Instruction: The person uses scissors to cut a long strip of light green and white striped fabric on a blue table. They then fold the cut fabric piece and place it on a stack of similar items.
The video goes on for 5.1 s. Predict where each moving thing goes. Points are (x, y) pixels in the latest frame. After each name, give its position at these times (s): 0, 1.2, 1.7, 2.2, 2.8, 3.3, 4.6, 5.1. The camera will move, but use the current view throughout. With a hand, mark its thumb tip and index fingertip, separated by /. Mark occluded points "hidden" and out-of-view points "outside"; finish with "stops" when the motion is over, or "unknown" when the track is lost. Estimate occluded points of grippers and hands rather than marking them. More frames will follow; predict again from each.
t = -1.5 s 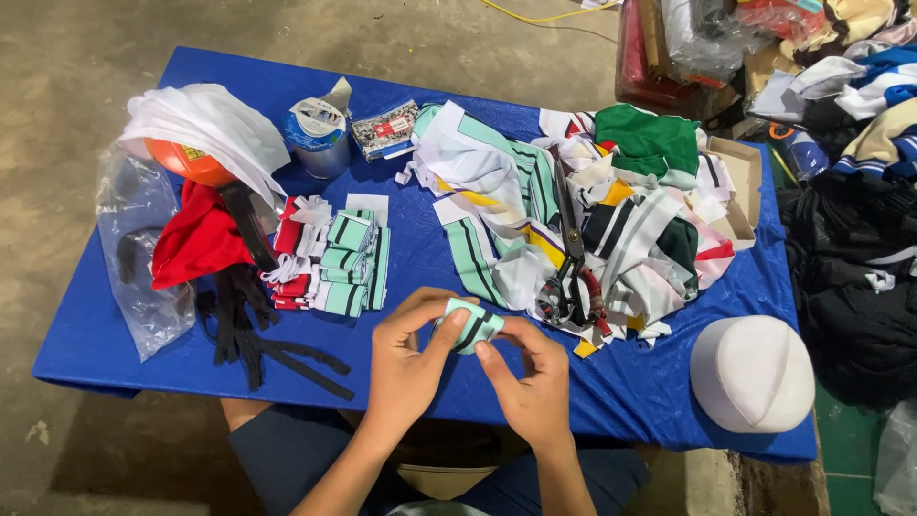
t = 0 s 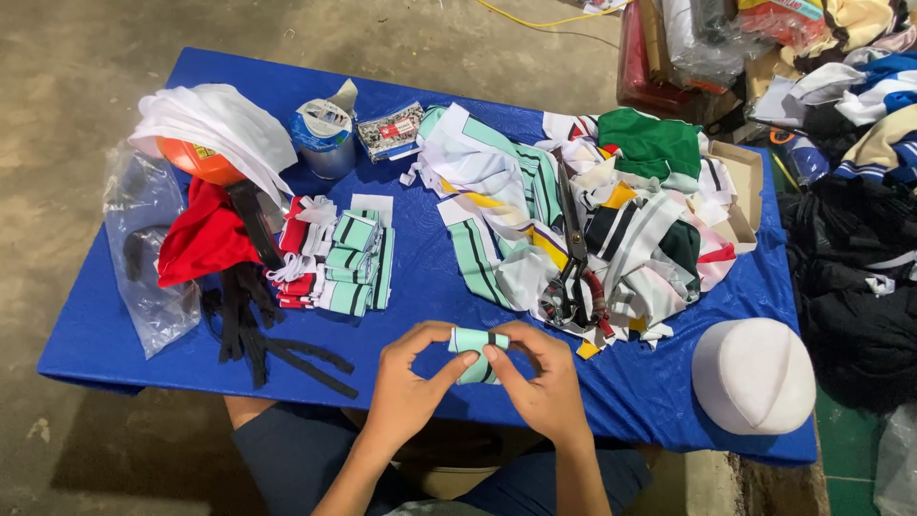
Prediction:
folded mint-green striped fabric piece: (477, 353) (463, 339) (465, 346) (481, 345) (476, 342) (466, 345) (474, 353) (474, 350)
left hand: (472, 354)/(469, 341) (454, 328)/(437, 357) (465, 336)/(455, 361) (467, 346)/(484, 341) (474, 352)/(481, 347) (464, 343)/(464, 352) (468, 343)/(476, 348) (458, 343)/(470, 330)
right hand: (486, 349)/(484, 343) (487, 357)/(499, 326) (494, 352)/(483, 346) (499, 332)/(489, 322) (489, 324)/(475, 313) (469, 353)/(482, 312) (473, 347)/(468, 328) (478, 352)/(466, 329)

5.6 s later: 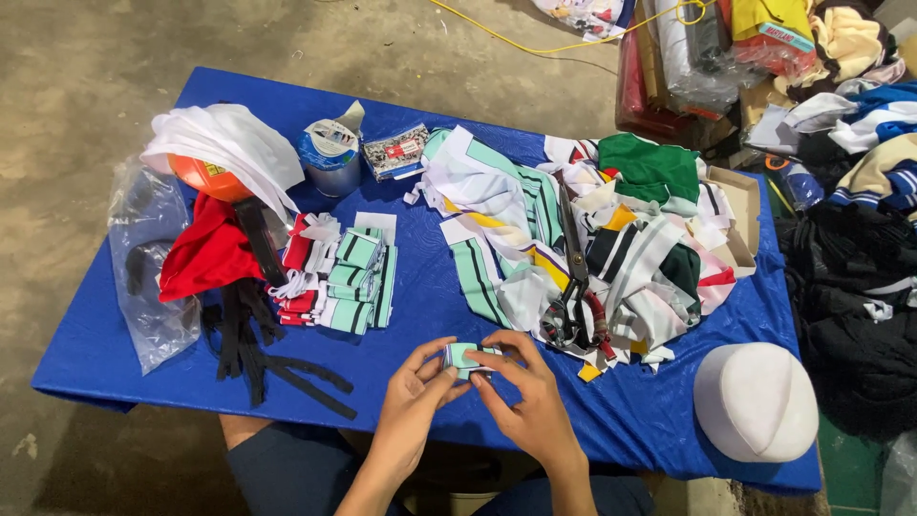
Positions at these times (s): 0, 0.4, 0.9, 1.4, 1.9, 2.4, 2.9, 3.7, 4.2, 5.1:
folded mint-green striped fabric piece: (471, 358) (464, 363) (458, 359) (361, 312) (346, 309) stops
long mint-green and white striped fabric strip: (496, 297) (496, 297) (496, 297) (496, 297) (496, 297) (496, 297) (496, 297) (496, 297) (515, 290) (449, 309)
left hand: (455, 364)/(458, 337) (457, 363)/(456, 341) (456, 365)/(450, 338) (353, 343)/(349, 310) (363, 353)/(344, 310) (354, 329)/(345, 306) (351, 330)/(338, 309) (372, 339)/(364, 319) (502, 301)/(512, 286) (422, 248)/(434, 232)
right hand: (476, 376)/(464, 353) (481, 373)/(476, 353) (472, 357)/(470, 350) (382, 308)/(383, 310) (353, 313)/(366, 316) (359, 314)/(364, 312) (363, 323)/(351, 308) (465, 314)/(470, 307) (539, 322)/(548, 306) (482, 334)/(484, 330)

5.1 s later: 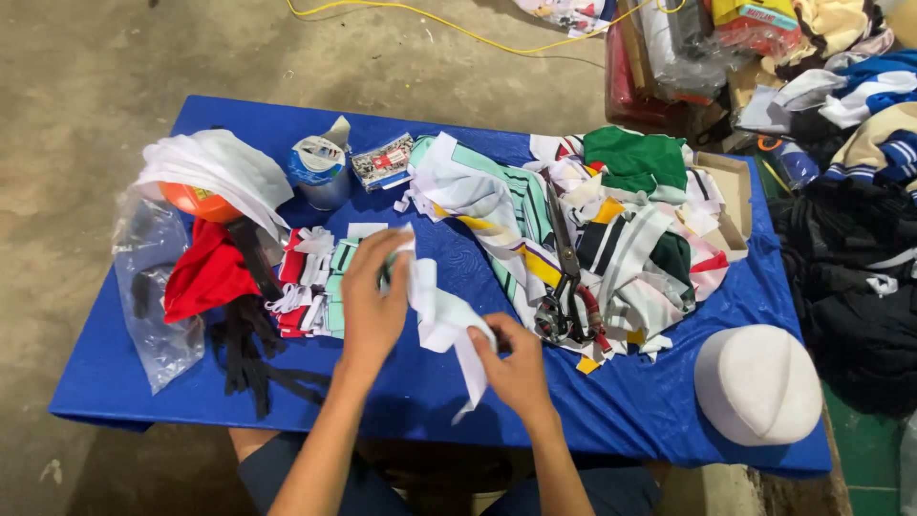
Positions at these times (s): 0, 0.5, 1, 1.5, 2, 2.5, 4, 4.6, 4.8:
long mint-green and white striped fabric strip: (436, 310) (426, 294) (420, 299) (430, 301) (418, 293) (443, 239) (486, 236) (507, 266) (510, 263)
left hand: (402, 251)/(412, 235) (448, 351)/(469, 308) (441, 357)/(457, 346) (427, 315)/(425, 309) (449, 346)/(460, 342) (454, 164)/(460, 167) (466, 172)/(497, 135) (466, 317)/(471, 315) (486, 353)/(475, 335)
right hand: (471, 332)/(473, 328) (480, 344)/(468, 312) (477, 371)/(476, 357) (493, 312)/(483, 326) (451, 349)/(439, 323) (480, 181)/(488, 170) (487, 380)/(483, 367) (480, 364)/(470, 355) (506, 293)/(517, 287)

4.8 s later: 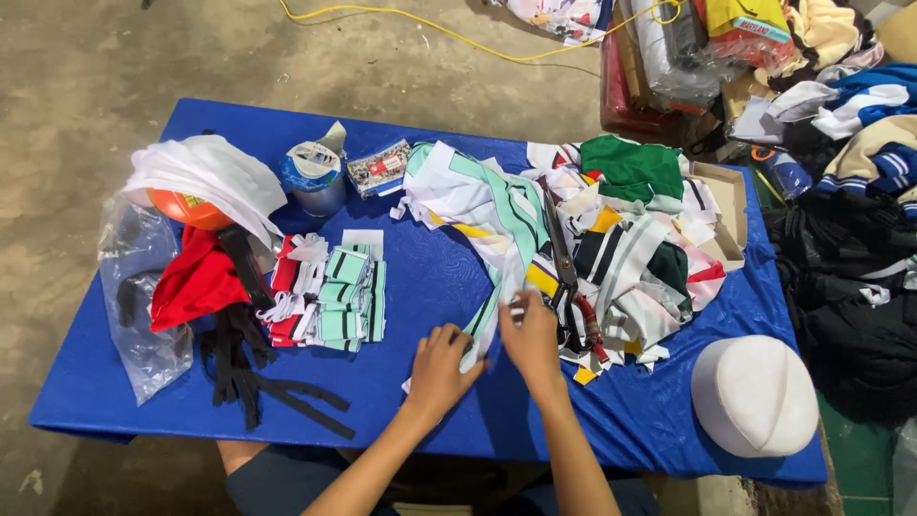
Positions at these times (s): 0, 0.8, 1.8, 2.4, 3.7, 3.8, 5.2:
long mint-green and white striped fabric strip: (507, 275) (463, 309) (449, 313) (441, 290) (445, 263) (443, 270) (462, 251)
left hand: (481, 366)/(471, 347) (454, 314)/(469, 318) (384, 248)/(367, 250) (347, 229)/(336, 231) (423, 331)/(427, 305) (422, 332)/(440, 309) (426, 355)/(447, 332)
right hand: (502, 305)/(513, 299) (474, 324)/(471, 295) (522, 388)/(540, 398) (570, 353)/(568, 350) (470, 266)/(479, 257) (455, 346)/(457, 337) (443, 389)/(446, 357)

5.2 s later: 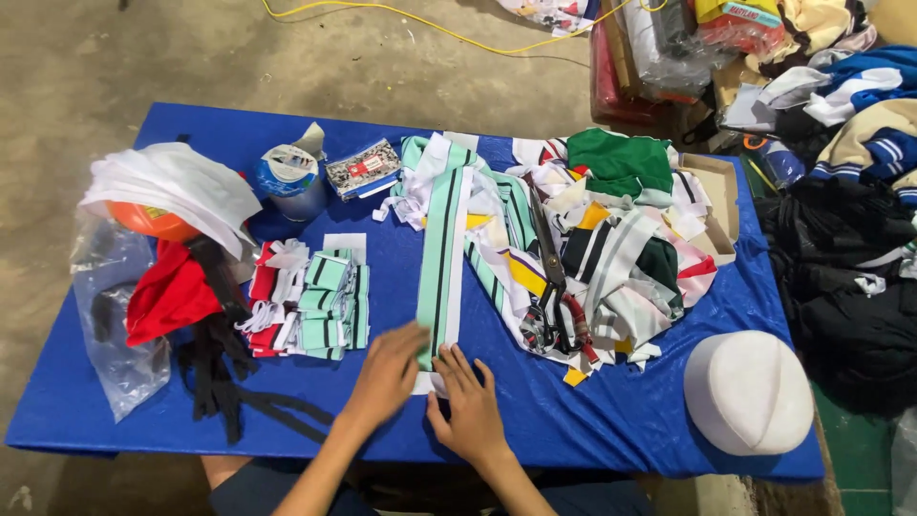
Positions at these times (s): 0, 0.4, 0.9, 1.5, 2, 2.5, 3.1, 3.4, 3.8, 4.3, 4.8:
long mint-green and white striped fabric strip: (446, 251) (442, 263) (445, 258) (446, 257) (446, 258) (449, 270) (448, 272) (449, 272) (448, 270) (442, 269) (440, 298)
left hand: (413, 359)/(434, 335) (426, 392)/(438, 367) (451, 350)/(454, 303) (449, 368)/(452, 299) (429, 381)/(445, 367) (422, 408)/(431, 391) (425, 409)/(430, 398) (424, 419)/(428, 403) (425, 406)/(425, 404) (409, 420)/(421, 416) (420, 342)/(427, 345)
right hand: (430, 395)/(432, 361) (437, 406)/(436, 373) (432, 418)/(433, 380) (444, 407)/(442, 382) (452, 386)/(452, 383) (434, 417)/(435, 395) (445, 399)/(441, 395) (442, 413)/(439, 405) (434, 407)/(433, 406) (414, 424)/(399, 402) (466, 349)/(457, 340)

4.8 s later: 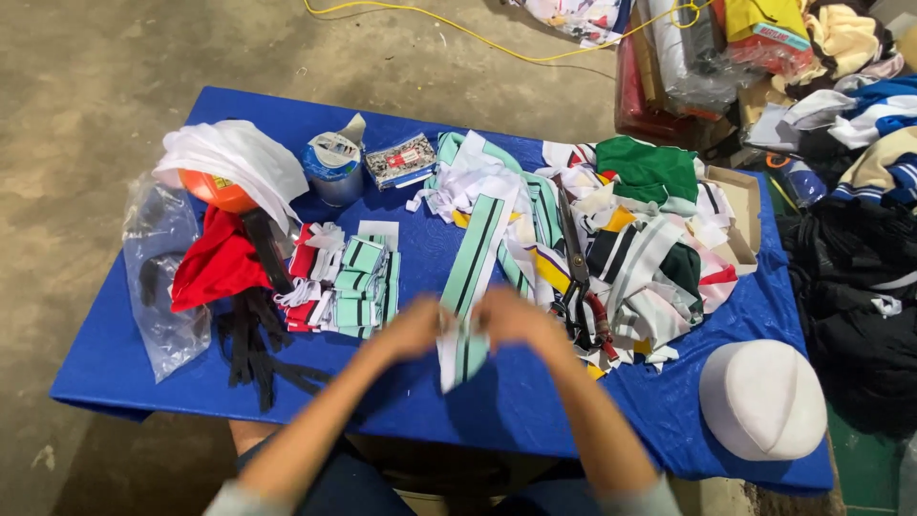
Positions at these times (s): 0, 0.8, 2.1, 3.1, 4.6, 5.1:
long mint-green and white striped fabric strip: (467, 294) (481, 267) (479, 290) (480, 293) (483, 281) (483, 284)
left hand: (445, 336)/(451, 339) (443, 368)/(453, 352) (449, 342)/(447, 321) (445, 372)/(457, 360) (464, 310)/(465, 302) (455, 366)/(460, 356)
right hand: (490, 345)/(481, 336) (478, 376)/(474, 362) (481, 341)/(480, 343) (476, 381)/(482, 358) (492, 313)/(495, 314) (481, 369)/(482, 359)

